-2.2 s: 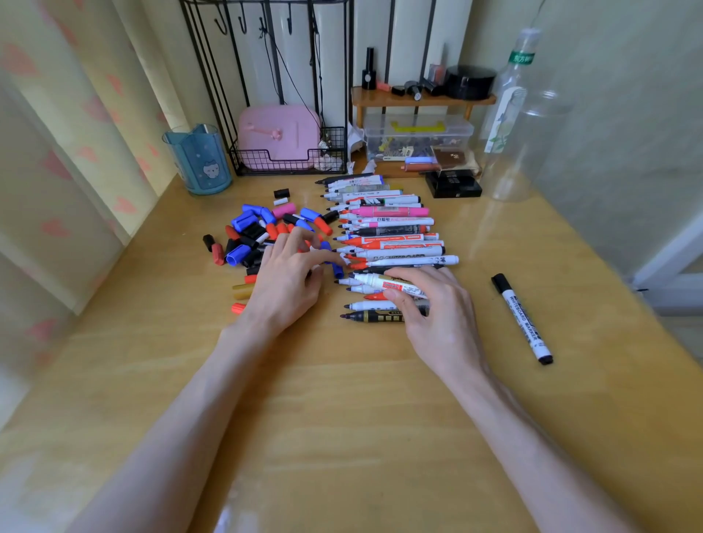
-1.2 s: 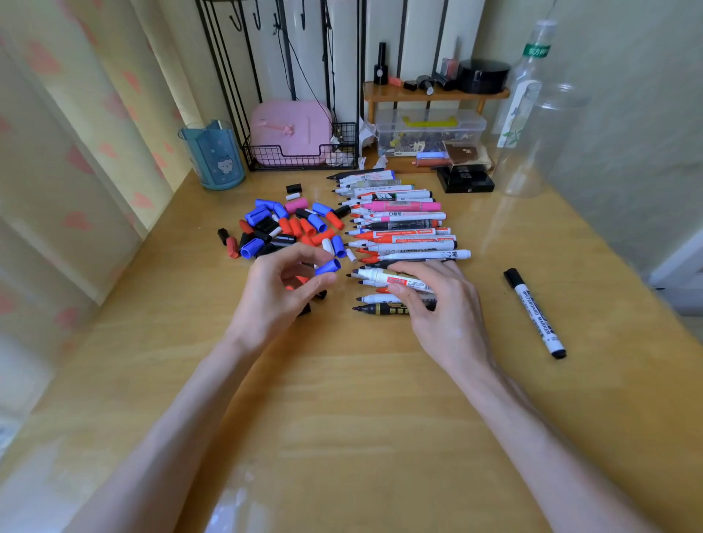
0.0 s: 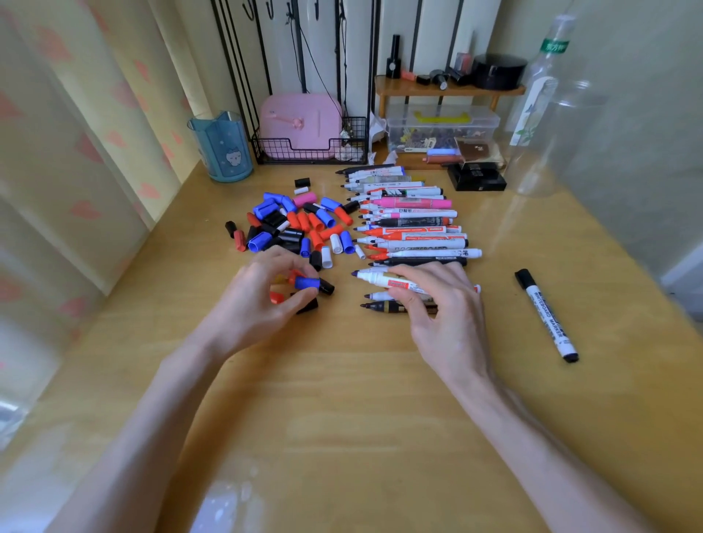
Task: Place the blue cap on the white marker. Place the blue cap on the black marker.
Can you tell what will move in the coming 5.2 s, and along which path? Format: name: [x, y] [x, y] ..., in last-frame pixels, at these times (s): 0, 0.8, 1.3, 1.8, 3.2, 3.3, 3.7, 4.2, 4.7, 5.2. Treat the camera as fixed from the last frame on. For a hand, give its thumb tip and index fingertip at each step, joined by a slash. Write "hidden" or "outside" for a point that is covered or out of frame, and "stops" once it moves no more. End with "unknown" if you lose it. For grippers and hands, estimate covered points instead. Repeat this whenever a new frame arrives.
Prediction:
white marker with red label: [398, 282] [398, 282] [398, 282] [400, 281] [386, 301] [386, 301] [385, 303] [383, 299] [386, 309] [566, 298]
short blue cap: [308, 284] [286, 300] [282, 313] stops
wide blue cap: [259, 242] [259, 242] [259, 242] [261, 235] [343, 298] [345, 299] [344, 302] [345, 297] [348, 301] [536, 264]
left hand: [313, 290]/[315, 281] [284, 306]/[288, 296] [276, 286]/[271, 263] [260, 243]/[249, 238] [349, 303]/[348, 287] [351, 303]/[350, 287] [350, 305]/[352, 292] [349, 297]/[343, 290] [352, 304]/[352, 296] [418, 304]/[424, 282]
right hand: [398, 286]/[395, 269] [399, 288]/[397, 269] [398, 287]/[396, 269] [400, 284]/[398, 267] [381, 299]/[377, 281] [385, 298]/[379, 283] [383, 305]/[378, 290] [384, 301]/[379, 285] [375, 310]/[377, 297] [555, 284]/[556, 289]

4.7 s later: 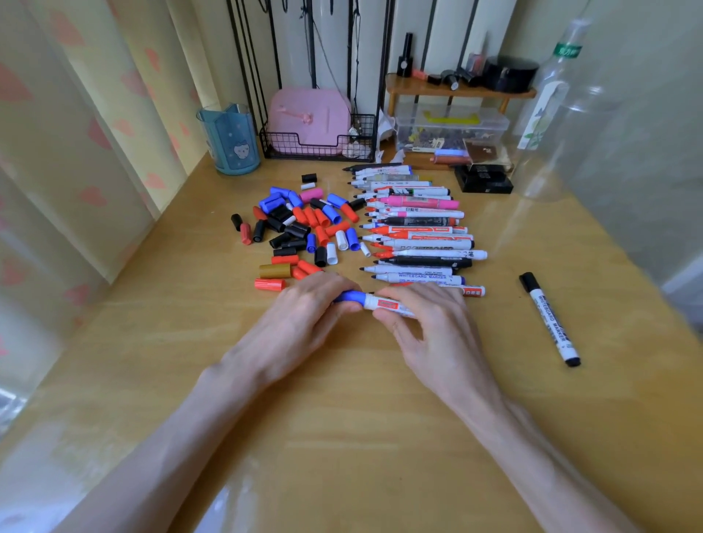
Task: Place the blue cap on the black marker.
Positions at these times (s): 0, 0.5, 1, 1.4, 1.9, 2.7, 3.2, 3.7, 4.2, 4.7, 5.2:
white marker with red label: [390, 307] [570, 302] [571, 323] stops
short blue cap: [285, 308] [285, 308] [285, 308] [285, 308] [285, 308] [289, 316] [302, 300] [315, 307] [323, 303] [300, 312] [300, 312]
wide blue cap: [351, 298] [539, 267] [547, 286] stops
black marker with gold lettering: [398, 304] [398, 304] [398, 304] [398, 304] [403, 312] [385, 306] [372, 303] [368, 306] [373, 303] [383, 297] [395, 286]
left hand: [356, 301]/[355, 293] [422, 303]/[428, 281] [430, 308]/[441, 291] [355, 291]/[368, 276] [266, 274]/[277, 257] [299, 323]/[301, 313] [316, 316]/[306, 301] [331, 316]/[324, 305] [325, 304]/[329, 297] [301, 319]/[299, 291] [305, 243]/[310, 221]
right hand: [378, 307]/[381, 295] [559, 288]/[559, 293] [576, 294]/[573, 298] [442, 306]/[447, 286] [399, 322]/[403, 307] [381, 313]/[378, 300] [369, 311]/[364, 296] [360, 315]/[355, 298] [366, 312]/[364, 295] [382, 307]/[381, 288] [398, 293]/[400, 277]

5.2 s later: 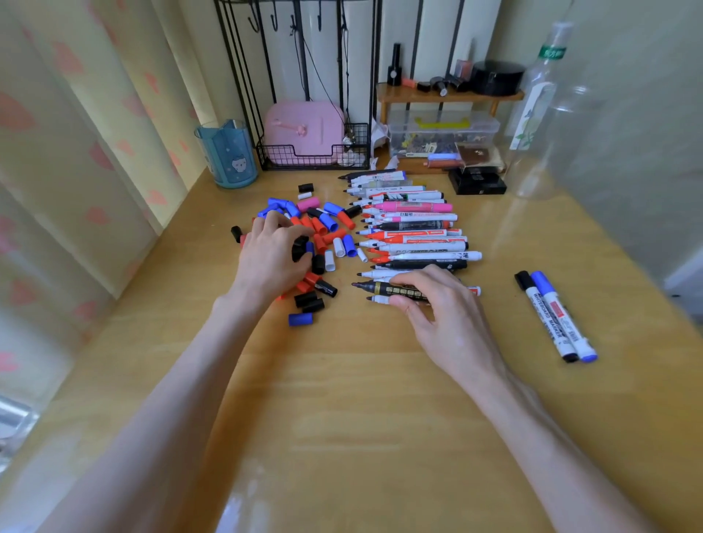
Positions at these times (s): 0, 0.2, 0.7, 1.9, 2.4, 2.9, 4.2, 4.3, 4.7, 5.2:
black marker with gold lettering: [395, 290] [396, 289] [389, 296] [388, 295] [386, 295] [414, 279] [383, 292] [381, 294] [378, 304] [375, 300]
narrow blue cap: [309, 247] [309, 249] [302, 283] [292, 289] [280, 307] stops
large blue cap: [349, 245] [349, 245] [349, 245] [349, 245] [349, 245] [349, 245] [320, 290] [320, 292] [335, 304] [334, 301]
left hand: [304, 251]/[308, 229] [310, 253]/[307, 237] [304, 287]/[318, 282] [294, 298]/[292, 287] [275, 306]/[274, 297] [340, 245]/[345, 229] [333, 300]/[325, 287] [333, 301]/[328, 290] [349, 316]/[342, 302] [347, 309]/[344, 295]
right hand: [395, 297]/[396, 281] [395, 297]/[397, 282] [388, 302]/[390, 287] [391, 301]/[393, 284] [388, 301]/[389, 284] [414, 288]/[417, 273] [388, 298]/[386, 281] [385, 300]/[383, 283] [375, 309]/[372, 289] [373, 306]/[369, 287]

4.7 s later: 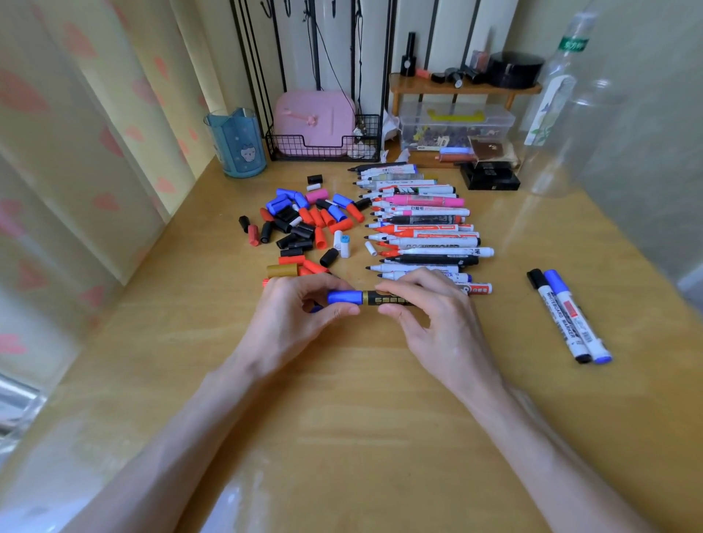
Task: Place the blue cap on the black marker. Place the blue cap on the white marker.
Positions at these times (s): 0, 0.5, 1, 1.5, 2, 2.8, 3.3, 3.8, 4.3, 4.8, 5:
short blue cap: [310, 313] [310, 313] [310, 313] [310, 313] [310, 313] [310, 313] [307, 313] [325, 309] [320, 308] [309, 321] [314, 322]
black marker with gold lettering: [389, 298] [386, 294] [387, 299] [511, 284] [547, 311] [545, 324] stops
large blue cap: [345, 297] [344, 293] [343, 299] [466, 262] [529, 285] [519, 284] stops
slim white marker: [420, 294] [420, 294] [420, 294] [420, 294] [420, 294] [417, 308] [377, 304] [376, 304] [374, 305] [383, 302] [381, 299]
left hand: [358, 309]/[351, 295] [357, 302]/[354, 288] [355, 305]/[353, 291] [396, 301]/[399, 280] [398, 310]/[415, 295] [278, 274]/[286, 267] [310, 318]/[303, 307] [335, 314]/[331, 304] [331, 313]/[335, 297] [321, 324]/[322, 308] [309, 316]/[307, 293]
right hand: [385, 303]/[382, 283] [383, 300]/[380, 280] [382, 304]/[379, 291] [490, 283]/[494, 272] [518, 316]/[546, 285] [413, 316]/[421, 302] [376, 310]/[381, 302] [370, 310]/[371, 300] [368, 310]/[365, 299] [384, 309]/[383, 297] [380, 308]/[378, 292]

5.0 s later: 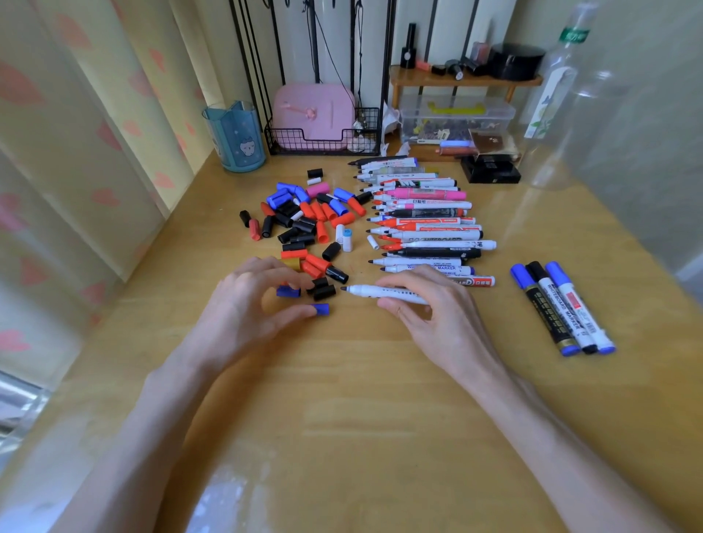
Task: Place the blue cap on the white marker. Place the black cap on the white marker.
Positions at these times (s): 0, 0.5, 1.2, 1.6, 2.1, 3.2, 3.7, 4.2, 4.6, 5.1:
narrow blue cap: [288, 291] [312, 286] [343, 297] [303, 287] [284, 295] stops
slim white marker: [384, 292] [382, 295] [387, 297] [395, 285] [396, 287] [407, 278] [400, 286] [421, 269] [417, 270] [420, 266]
glossy black cap: [337, 275] [337, 275] [337, 275] [337, 275] [337, 275] [350, 271] [362, 284] [340, 277] [326, 287] [326, 287]
left hand: [313, 309]/[311, 287] [308, 294]/[304, 286] [342, 304]/[343, 294] [300, 293]/[302, 282] [295, 284]/[301, 279] [368, 284]/[353, 263] [381, 295]/[370, 279] [355, 282]/[349, 275] [339, 255]/[341, 243] [343, 252]/[343, 247]
right hand: [384, 301]/[382, 285] [384, 303]/[378, 286] [388, 302]/[379, 284] [397, 291]/[391, 274] [398, 293]/[393, 274] [407, 285]/[401, 265] [407, 291]/[397, 272] [429, 276]/[421, 255] [421, 278]/[413, 258] [424, 274]/[418, 256]

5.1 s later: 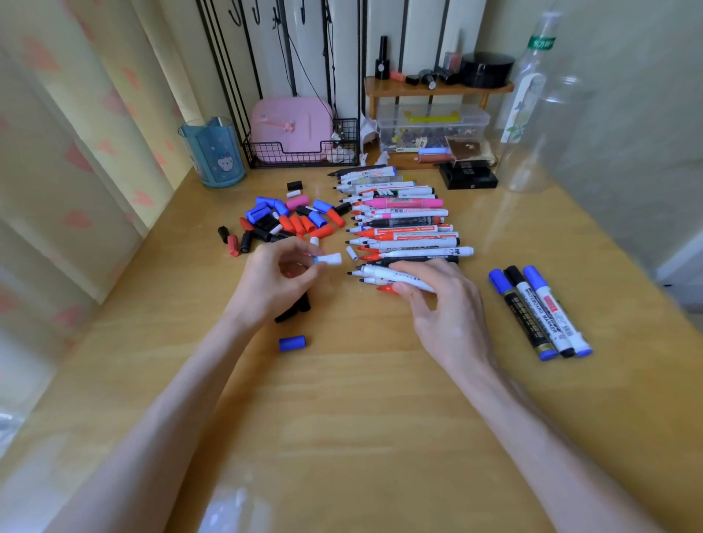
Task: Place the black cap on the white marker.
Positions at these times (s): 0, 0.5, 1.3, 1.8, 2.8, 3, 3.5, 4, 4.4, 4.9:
slim white marker: [397, 276] [383, 290] stops
white cap with light blue end: [328, 259] [340, 289] [332, 243] stops
long black cap: hidden hidden hidden [280, 254] [285, 259] [300, 251] [315, 289] [318, 293] [307, 279] [306, 273]
left hand: [321, 265]/[320, 260] [331, 297]/[332, 285] [287, 265]/[295, 258] [270, 244]/[270, 242] [293, 260]/[287, 258] [296, 258]/[294, 250] [316, 299]/[319, 283] [318, 300]/[322, 290] [305, 287]/[316, 264] [305, 282]/[294, 275]
right hand: [400, 284]/[393, 266] [385, 297]/[376, 276] [390, 297]/[383, 278] [392, 295]/[385, 275] [392, 295]/[386, 275] [390, 297]/[385, 271] [379, 299]/[382, 287] stops

